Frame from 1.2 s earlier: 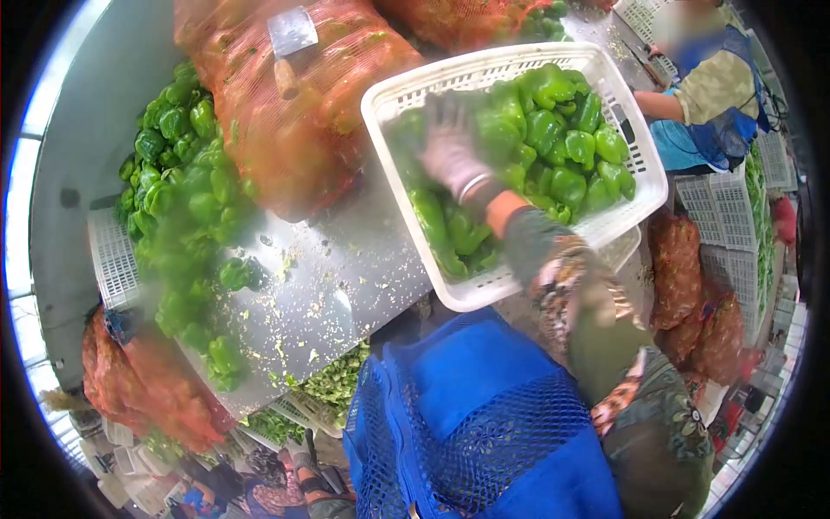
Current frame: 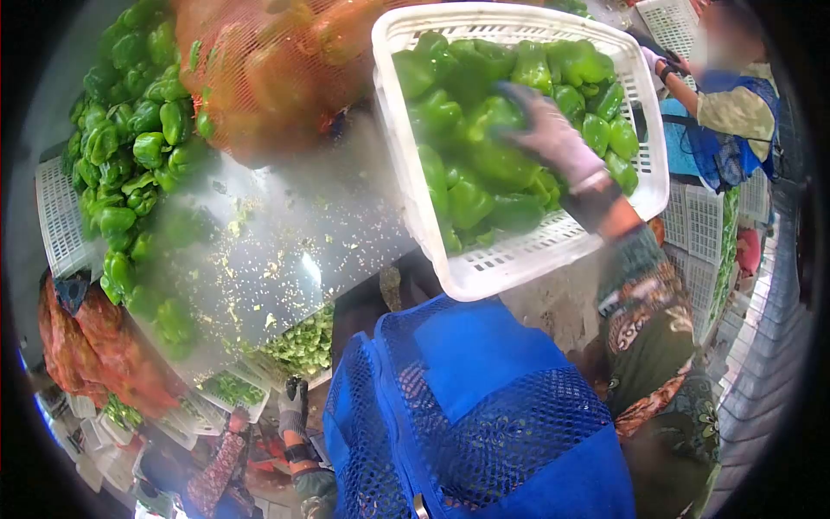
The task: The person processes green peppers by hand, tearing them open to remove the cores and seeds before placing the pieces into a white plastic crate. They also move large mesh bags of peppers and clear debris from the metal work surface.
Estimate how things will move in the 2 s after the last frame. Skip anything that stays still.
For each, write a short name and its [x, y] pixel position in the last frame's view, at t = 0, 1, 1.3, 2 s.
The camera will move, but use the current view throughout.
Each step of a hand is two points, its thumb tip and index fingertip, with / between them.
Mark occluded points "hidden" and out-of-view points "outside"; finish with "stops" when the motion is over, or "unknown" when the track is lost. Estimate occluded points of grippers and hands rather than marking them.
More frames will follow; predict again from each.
light green bell pepper: [497, 123] [627, 185] [565, 180] hidden
left hand: [301, 384]/[297, 381] [422, 230]/[426, 199] [329, 285]/[324, 259] [191, 234]/[167, 220]
right hand: [505, 119]/[508, 84] [633, 182]/[629, 145] [559, 176]/[563, 129] [548, 133]/[543, 99]

